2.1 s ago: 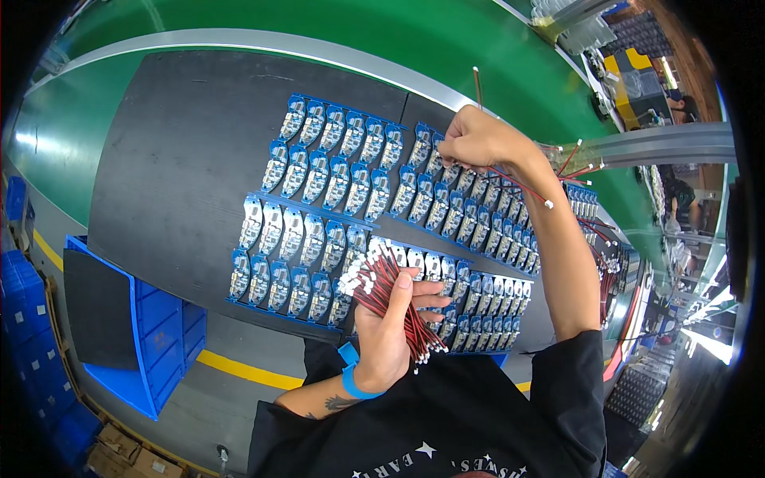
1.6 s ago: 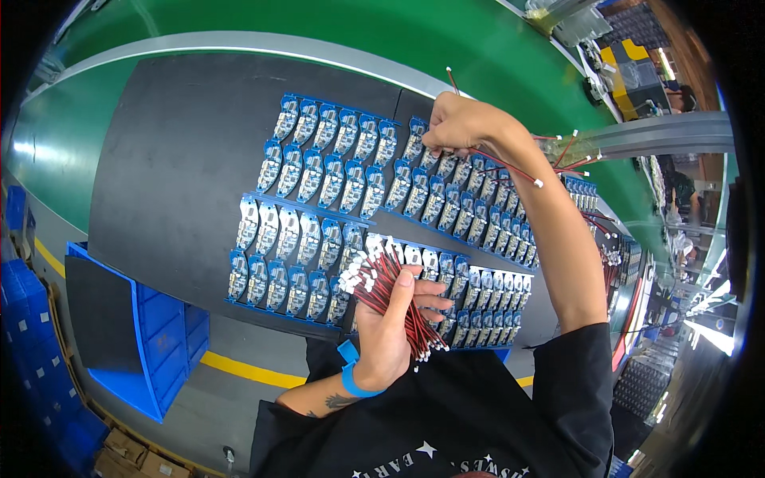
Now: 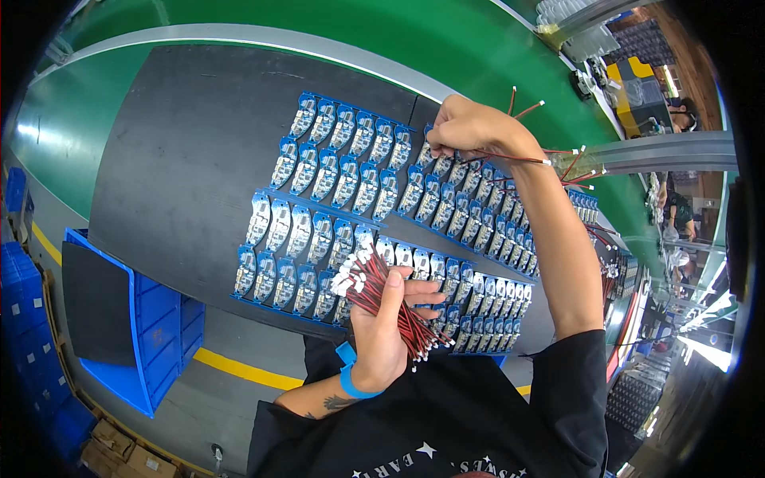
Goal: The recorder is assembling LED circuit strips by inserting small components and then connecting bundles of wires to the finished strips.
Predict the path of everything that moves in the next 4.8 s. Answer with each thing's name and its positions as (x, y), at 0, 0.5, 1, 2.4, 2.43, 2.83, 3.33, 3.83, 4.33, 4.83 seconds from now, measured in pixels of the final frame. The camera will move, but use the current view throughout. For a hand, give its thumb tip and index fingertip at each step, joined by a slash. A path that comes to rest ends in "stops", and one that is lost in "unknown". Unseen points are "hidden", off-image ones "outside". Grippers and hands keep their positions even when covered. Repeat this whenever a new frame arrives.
bundle of red-black wires with white plugs: (385, 299) (395, 301) (391, 303) (372, 303) (372, 303) (373, 301) (379, 307) (378, 303) (355, 302) (360, 306)
red-black wire with white plugs: (496, 157) (495, 157) (452, 94) stops
red-black wire with white plugs: hidden hidden hidden (471, 160) (471, 160) (471, 161) (471, 157) (436, 139) stops
red-black wire with white plugs: hidden hidden hidden hidden hidden hidden hidden (348, 290) (375, 125) (492, 117)
left hand: (392, 275)/(406, 271) (401, 278)/(415, 274) (405, 282)/(419, 274) (380, 277)/(396, 269) (380, 278)/(396, 269) (382, 277)/(397, 269) (388, 282)/(403, 273) (393, 281)/(410, 268) (357, 274)/(372, 260) (364, 279)/(380, 268)
right hand: (436, 143)/(444, 153) (430, 148)/(440, 157) (467, 138)/(470, 140) (409, 142)/(419, 154) (409, 143)/(419, 154) (406, 143)/(419, 153) (403, 139)/(414, 146) (385, 265)/(384, 249) (376, 104)/(374, 125) (401, 131)/(400, 122)

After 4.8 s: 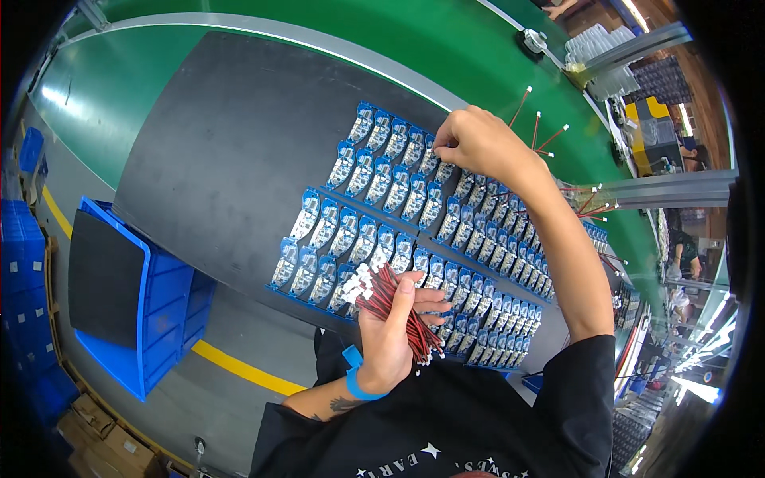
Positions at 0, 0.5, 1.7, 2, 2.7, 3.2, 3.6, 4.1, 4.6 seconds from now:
bundle of red-black wires with white plugs: (394, 308) (393, 306) (396, 304) (376, 302) (383, 303) (391, 306) (384, 302) (367, 304) (371, 303)
red-black wire with white plugs: (532, 149) (516, 132) (447, 88) stops
red-black wire with white plugs: hidden hidden (394, 273) (421, 148) (504, 117) (470, 100) (450, 84) stops
red-black wire with white plugs: hidden hidden hidden hidden hidden hidden (387, 265) (392, 130) (472, 153)
left hand: (403, 282)/(415, 275) (403, 281)/(416, 274) (408, 281)/(426, 264) (371, 271)/(388, 255) (387, 274)/(406, 266) (397, 277)/(417, 269) (388, 273)/(410, 264) (363, 273)/(382, 265) (372, 276)/(392, 269)
right hand: (445, 152)/(444, 143) (448, 149)/(456, 150) (405, 262)/(401, 255) (423, 132)/(415, 126) (429, 137)/(437, 139) (410, 141)/(410, 138) (389, 251)/(388, 245) (394, 118)/(390, 115) (411, 130)/(413, 127)

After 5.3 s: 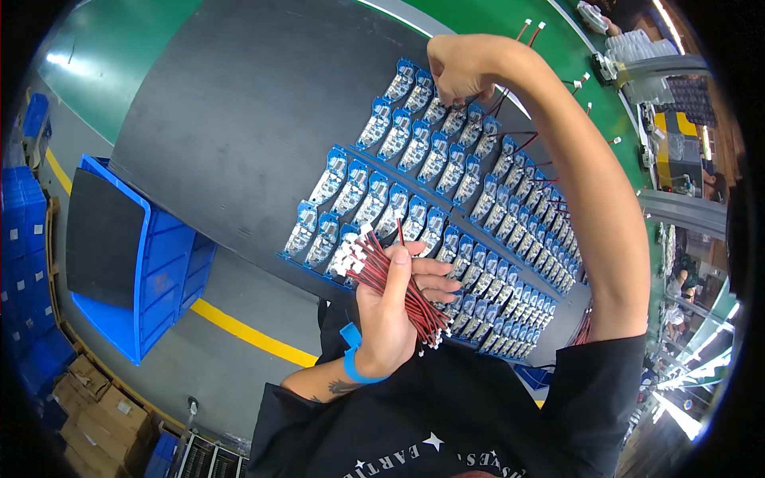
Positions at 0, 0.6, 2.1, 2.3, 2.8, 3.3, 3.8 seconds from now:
bundle of red-black wires with white plugs: (390, 282) (399, 284) (393, 285) (394, 288) (403, 288) stops
red-black wire with white plugs: (508, 133) (511, 133) hidden hidden hidden hidden (501, 89)
red-black wire with white plugs: hidden hidden (519, 126) (519, 125) (479, 90) (478, 94) (492, 72)
left hand: (394, 252)/(416, 246) (404, 256)/(427, 248) (397, 255)/(421, 248) (399, 255)/(424, 248) (408, 256)/(432, 253) (410, 262)/(435, 259) (414, 263)/(445, 253)
right hand: (452, 99)/(454, 92) (450, 84)/(449, 76) (435, 76)/(443, 75) (433, 76)/(443, 76) (424, 77)/(426, 85) (433, 76)/(428, 69) (414, 138)/(420, 136)

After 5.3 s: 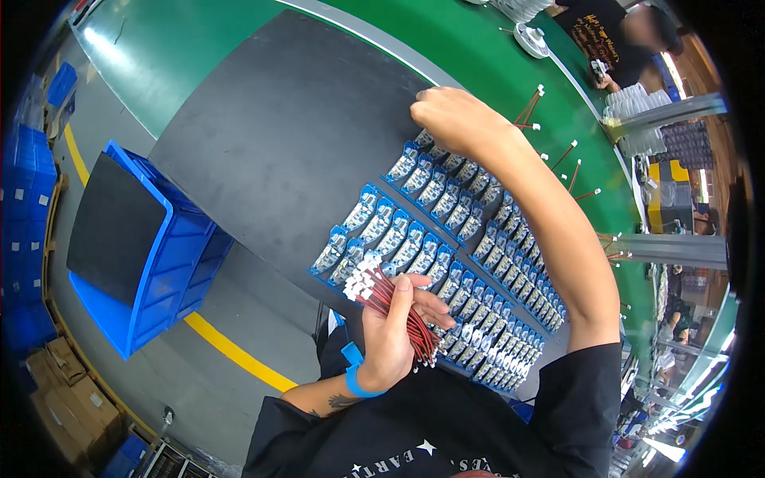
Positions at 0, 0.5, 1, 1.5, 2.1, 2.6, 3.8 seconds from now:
bundle of red-black wires with white plugs: (392, 306) (404, 307) (399, 310) (393, 313) (393, 310) (393, 309) (417, 316)
red-black wire with white plugs: (516, 125) (508, 117) (471, 109) stops
red-black wire with white plugs: hidden hidden (419, 260) (531, 189) (497, 149) (498, 141) (439, 150)
left hand: (399, 280)/(423, 281) (410, 283)/(435, 285) (410, 281)/(439, 275) (398, 281)/(423, 280) (401, 282)/(426, 280) (404, 280)/(428, 282) (433, 298)/(457, 304)
right hand: (440, 121)/(437, 122) (438, 120)/(432, 118) (422, 243)/(417, 230) (426, 156)/(429, 156) (418, 158)/(421, 158) (424, 158)/(424, 157) (417, 152)/(423, 150)

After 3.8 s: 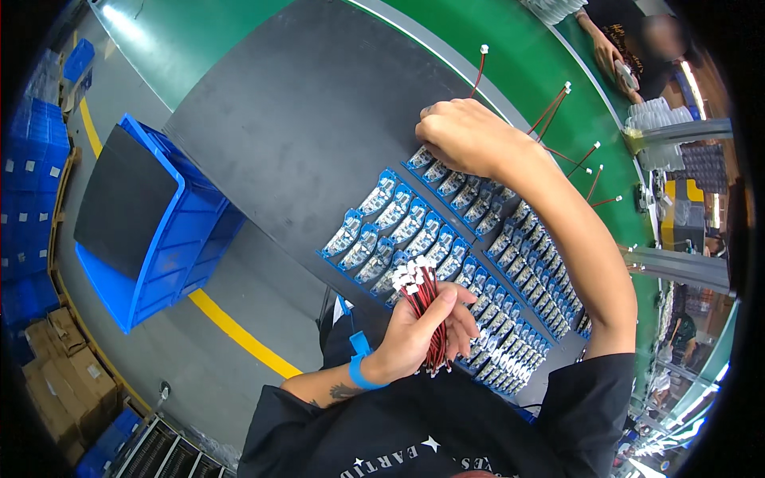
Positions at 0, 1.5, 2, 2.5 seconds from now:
bundle of red-black wires with white plugs: (427, 308) (400, 307) (397, 307) (417, 307)
red-black wire with white plugs: (460, 141) (485, 132) stops
red-black wire with white plugs: hidden (537, 178) (536, 151) (520, 125)
left hand: (445, 291)/(468, 299) (412, 277)/(435, 278) (417, 280)/(442, 280) (437, 289)/(462, 293)
right hand: (438, 141)/(444, 140) (459, 159)/(467, 163) (460, 158)/(463, 159) (461, 158)/(450, 150)

